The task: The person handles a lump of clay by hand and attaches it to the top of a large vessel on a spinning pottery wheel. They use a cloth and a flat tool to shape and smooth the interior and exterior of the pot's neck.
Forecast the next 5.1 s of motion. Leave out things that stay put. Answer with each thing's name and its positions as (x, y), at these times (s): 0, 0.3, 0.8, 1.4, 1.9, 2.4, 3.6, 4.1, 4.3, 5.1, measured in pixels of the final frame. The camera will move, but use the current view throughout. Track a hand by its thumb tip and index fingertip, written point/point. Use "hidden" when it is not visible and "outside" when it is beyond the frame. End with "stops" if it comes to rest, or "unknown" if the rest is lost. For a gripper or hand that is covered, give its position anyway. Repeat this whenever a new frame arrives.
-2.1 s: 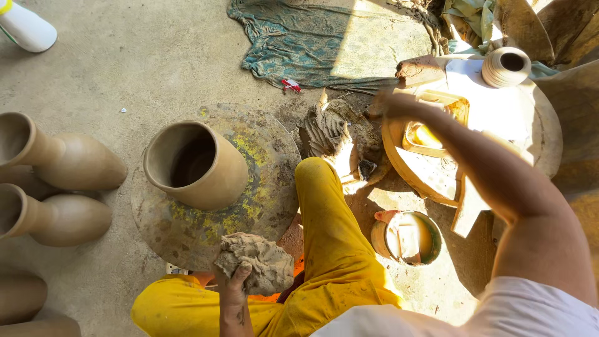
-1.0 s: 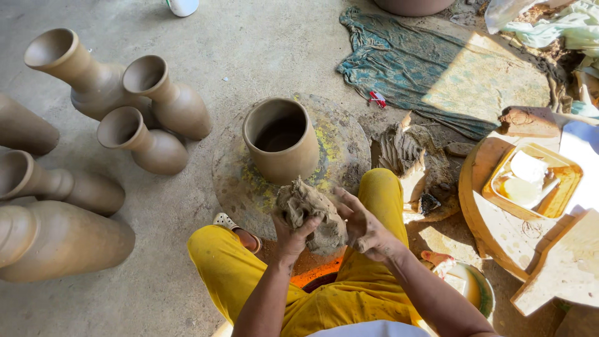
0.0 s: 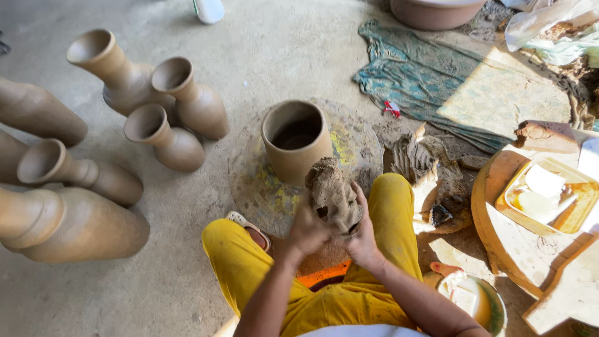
lump of wet clay: (332, 198) (323, 210) (332, 192) (338, 190) (355, 210) (361, 212) (367, 187) (364, 174) (360, 184) (347, 181)
left hand: (348, 226)/(323, 172) (340, 218)/(334, 195) (358, 226)/(331, 183) (366, 228)/(330, 173) (365, 239)/(353, 208) (369, 251)/(349, 201) (363, 246)/(362, 202) (370, 227)/(334, 178) (336, 242)/(336, 183) (345, 207)/(342, 186)
right hand: (326, 241)/(352, 182) (338, 264)/(344, 194) (321, 234)/(353, 184) (332, 229)/(358, 182) (375, 215)/(359, 153) (380, 218)/(343, 169) (397, 198)/(385, 120) (351, 167)/(376, 122) (363, 159)/(358, 115) (332, 190)/(341, 140)

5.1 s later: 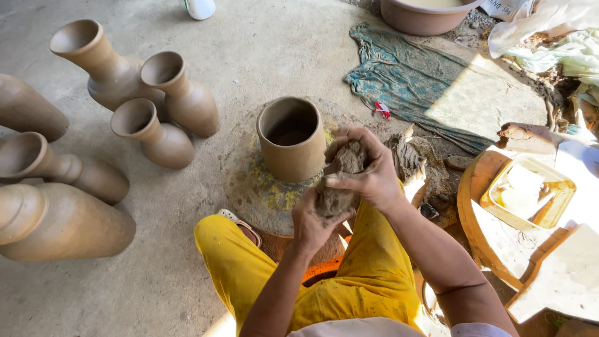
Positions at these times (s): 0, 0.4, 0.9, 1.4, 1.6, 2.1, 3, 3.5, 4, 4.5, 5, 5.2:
lump of wet clay: (341, 180) (335, 209) (346, 195) (347, 169) (347, 187) (353, 202) (385, 127) (350, 132) stops
left hand: (339, 205)/(336, 186) (342, 227)/(340, 169) (350, 250)/(351, 187) (362, 218)/(329, 176) (352, 234)/(305, 168) (354, 242)/(332, 163) (346, 202)/(332, 158) (299, 171)/(299, 136) (305, 172)/(296, 142) (291, 149)/(266, 131) (286, 148)/(262, 128) (288, 141)/(261, 117)
right hand: (327, 188)/(336, 139) (317, 202)/(314, 176) (337, 183)/(334, 153) (345, 158)/(344, 99) (326, 176)/(328, 132) (340, 191)/(329, 147) (417, 77)/(437, 57) (397, 96)/(406, 86) (397, 97)/(403, 89) stops

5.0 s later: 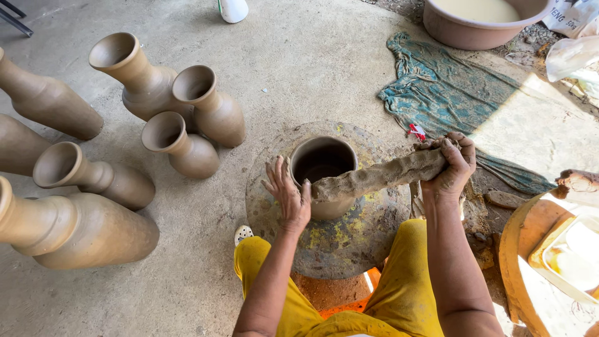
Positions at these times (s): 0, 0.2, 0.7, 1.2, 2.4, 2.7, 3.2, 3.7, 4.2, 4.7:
lump of wet clay: (381, 174) (380, 174) (378, 169) (380, 160) (378, 138) (382, 131) (363, 162) (374, 164) (364, 162) (361, 162)
left hand: (309, 181)/(285, 159) (312, 176)/(284, 147) (326, 215)/(328, 152) (336, 211)/(336, 147) (354, 189)/(342, 133) (360, 170)/(336, 122) (294, 224)/(268, 220) (336, 213)/(343, 151) (327, 210)/(341, 149) (328, 211)/(341, 149)
right hand: (444, 145)/(453, 136) (442, 144)/(450, 134) (431, 130)/(437, 121) (424, 115)/(430, 109) (402, 91)/(406, 87) (407, 87)/(411, 83) (412, 105)/(419, 104) (410, 125)/(418, 124) (392, 127)/(402, 125) (389, 126)/(400, 124)

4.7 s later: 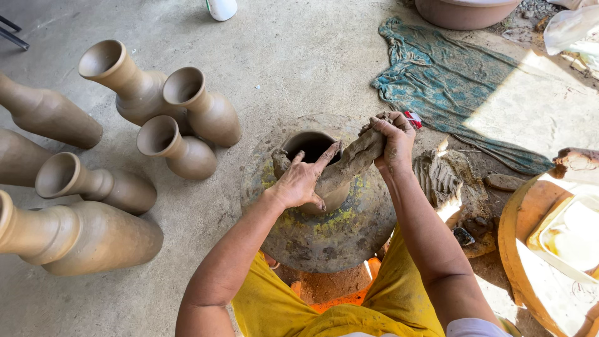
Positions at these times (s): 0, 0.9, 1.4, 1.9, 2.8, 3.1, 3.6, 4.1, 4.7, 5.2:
lump of wet clay: (350, 159) (351, 158) (351, 152) (351, 147) (326, 186) (337, 182) (333, 183) (333, 174) (335, 166) (332, 164)
left hand: (322, 210)/(329, 147) (339, 210)/(331, 139) (343, 201)/(328, 137) (347, 191)/(330, 133) (244, 194)/(223, 187) (321, 216)/(330, 152) (316, 216)/(330, 153) (321, 209)/(331, 147) (337, 203)/(327, 144) (339, 196)/(327, 137)
right hand: (375, 121)/(386, 118) (377, 118)/(387, 115) (368, 110)/(374, 109) (364, 105)/(370, 105) (369, 137)/(370, 133) (367, 144)/(371, 148) (355, 147)/(359, 151) (352, 143)/(357, 149) (378, 117)/(368, 116) (361, 170)/(382, 157)

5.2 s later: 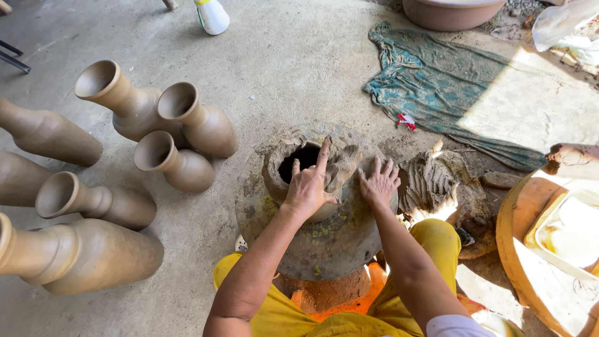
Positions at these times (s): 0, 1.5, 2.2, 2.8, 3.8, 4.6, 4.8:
lump of wet clay: (328, 167) (309, 157) (303, 163) (303, 161) (300, 165) (299, 160) (297, 159)
left hand: (337, 199)/(322, 140) (332, 194)/(316, 143) (334, 192)/(310, 143) (329, 198)/(310, 145) (335, 208)/(313, 142) (332, 205)/(317, 139) (330, 206)/(320, 137)
right hand: (359, 170)/(380, 157) (335, 160)/(329, 149) (360, 177)/(382, 163) (372, 177)/(398, 167) (361, 182)/(386, 169) (365, 176)/(388, 165) (363, 182)/(387, 170)

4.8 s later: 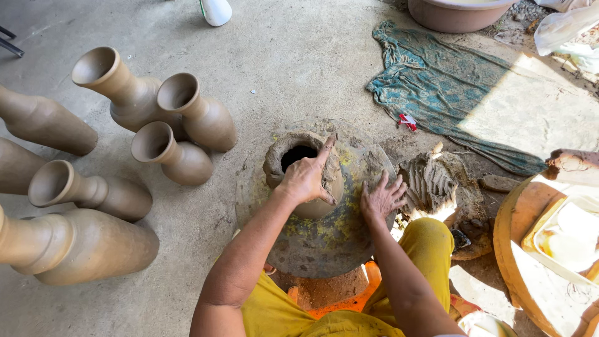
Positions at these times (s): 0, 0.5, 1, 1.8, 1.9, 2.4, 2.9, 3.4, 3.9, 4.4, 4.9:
left hand: (332, 206)/(325, 136) (343, 198)/(331, 131) (346, 154)/(319, 120) (325, 180)/(310, 179) (326, 176)/(311, 176) (329, 185)/(305, 177) (317, 195)/(301, 184) (333, 176)/(314, 176) (311, 192)/(297, 178) (327, 180)/(310, 178) (325, 190)/(315, 167)
right hand: (363, 184)/(387, 172) (362, 188)/(388, 175) (354, 171)/(375, 149) (341, 183)/(343, 175) (339, 190)/(342, 181) (307, 264)/(299, 261) (343, 160)/(337, 149) (335, 199)/(336, 187) (354, 182)/(350, 176) (341, 186)/(343, 174) (330, 228)/(323, 236)

